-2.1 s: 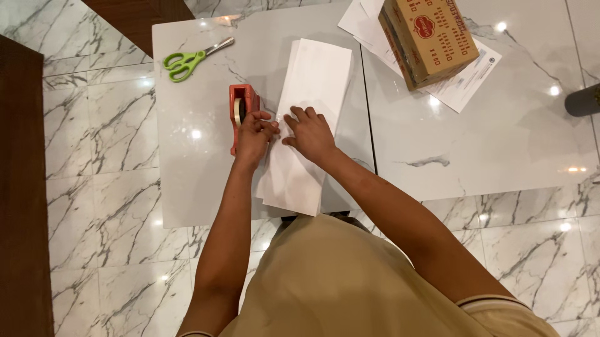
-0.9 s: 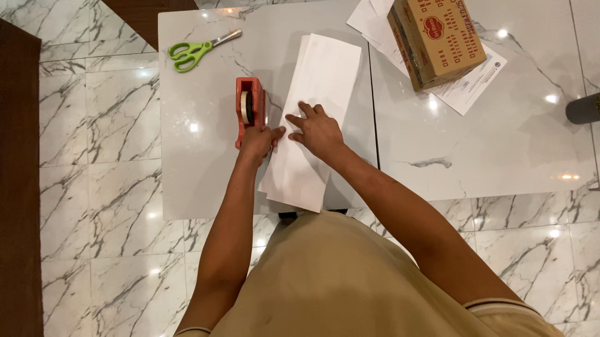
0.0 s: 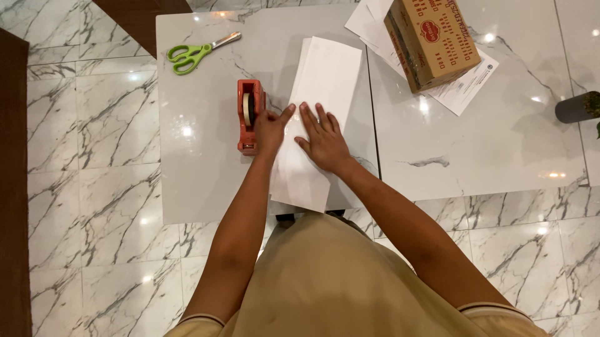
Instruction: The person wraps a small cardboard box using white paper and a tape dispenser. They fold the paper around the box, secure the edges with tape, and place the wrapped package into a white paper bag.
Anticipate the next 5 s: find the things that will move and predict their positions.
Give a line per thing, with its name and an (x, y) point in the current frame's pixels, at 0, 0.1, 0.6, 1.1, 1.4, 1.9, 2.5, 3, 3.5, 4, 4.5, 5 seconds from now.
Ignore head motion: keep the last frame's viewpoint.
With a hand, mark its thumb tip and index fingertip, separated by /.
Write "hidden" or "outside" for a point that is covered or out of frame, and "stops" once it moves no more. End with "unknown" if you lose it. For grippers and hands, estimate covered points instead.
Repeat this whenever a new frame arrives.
white wrapping paper: (316, 123) (317, 122) (355, 134) (361, 145) (367, 151) (365, 144) (349, 126) (347, 121) (346, 124) (347, 126) (343, 131) (352, 131)
left hand: (293, 107)/(280, 121) (280, 108)/(283, 120) (324, 165)/(321, 151) (303, 151)/(325, 123) (316, 151)/(333, 129) (320, 156)/(341, 139) (312, 133)/(321, 127) (307, 125)/(319, 113) (341, 137)/(319, 130) (349, 141)/(321, 125) (334, 127)/(303, 130) (340, 126)/(306, 127)
right hand: (296, 140)/(304, 108) (298, 139)/(310, 104) (319, 137)/(337, 99) (331, 153)/(318, 136) (337, 163)/(349, 135) (339, 162)/(340, 140) (379, 142)/(383, 115) (347, 143)/(338, 126) (334, 126)/(321, 108) (318, 120)/(308, 98) (358, 97)/(367, 75) (352, 86)/(352, 87)

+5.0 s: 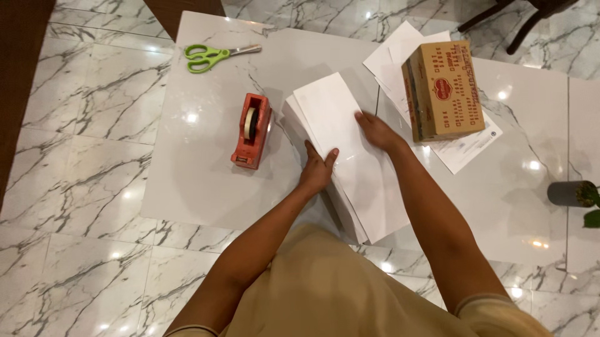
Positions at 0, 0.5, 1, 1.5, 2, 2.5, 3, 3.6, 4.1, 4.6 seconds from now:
white wrapping paper: (348, 156) (349, 149) (352, 153) (353, 152) (349, 145) (349, 146) (348, 144) (354, 143) stops
left hand: (337, 150)/(304, 142) (338, 146)/(307, 138) (330, 143)/(311, 135) (233, 129)/(239, 126) (247, 131)/(250, 135) (247, 147)/(251, 154) (244, 146)/(248, 152) (234, 162)/(230, 160) (305, 136)/(309, 104) (306, 112)/(314, 98)
right hand: (356, 113)/(357, 113) (342, 119)/(354, 98) (336, 151)/(334, 130) (332, 149)/(331, 127) (326, 142)/(327, 121) stops

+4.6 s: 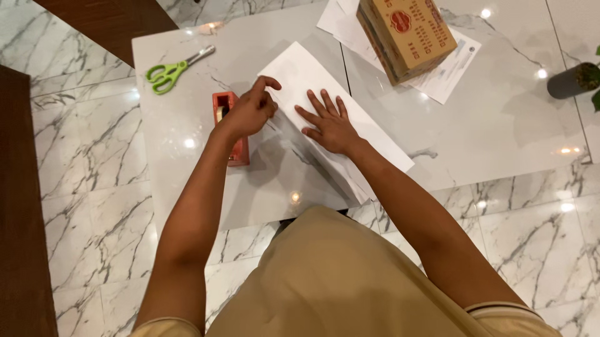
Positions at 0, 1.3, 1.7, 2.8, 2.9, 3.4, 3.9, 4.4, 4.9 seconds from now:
white wrapping paper: (332, 124) (323, 145) (332, 137) (337, 135) (337, 134) (334, 134) (334, 136) (337, 139) (340, 128)
left hand: (272, 109)/(275, 93) (286, 122)/(259, 116) (282, 106)/(271, 104) (299, 100)/(287, 103) (299, 99)/(287, 102) (299, 101)/(299, 110) (304, 112)/(296, 128) (308, 121)/(302, 132) (333, 135)/(311, 122)
right hand: (303, 132)/(296, 109) (305, 135)/(305, 107) (313, 123)/(309, 104) (317, 121)/(313, 103) (317, 121)/(313, 103) (317, 121)/(312, 101) (318, 121)/(304, 95) (329, 152)/(320, 125) (359, 141)/(369, 104)

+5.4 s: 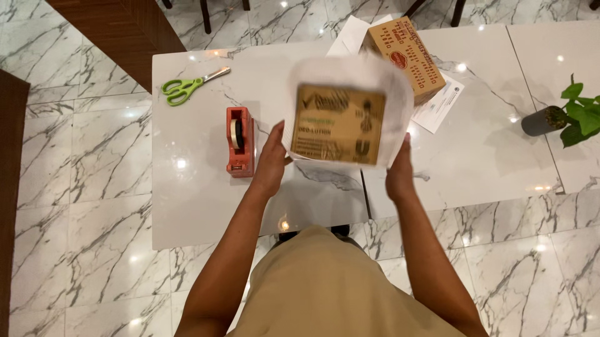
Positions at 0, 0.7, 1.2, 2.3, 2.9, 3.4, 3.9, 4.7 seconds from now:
white wrapping paper: (348, 108) (337, 130) (342, 143) (330, 121) (323, 100) (333, 91) stops
small Rexona cardboard box: (337, 124) (338, 144) (344, 147) (325, 117) (319, 94) (329, 88) stops
left hand: (282, 138)/(287, 122) (312, 132)/(296, 116) (329, 139)/(298, 105) (274, 123)/(291, 113) (266, 62)/(293, 56) (276, 80)/(289, 76) (214, 139)/(214, 135) (230, 136)/(222, 146)
right hand: (377, 155)/(393, 135) (366, 129)/(368, 109) (358, 142)/(366, 113) (341, 169)/(334, 136) (296, 150)/(297, 120) (315, 139)/(315, 105) (323, 138)/(315, 105) (317, 137)/(311, 104)

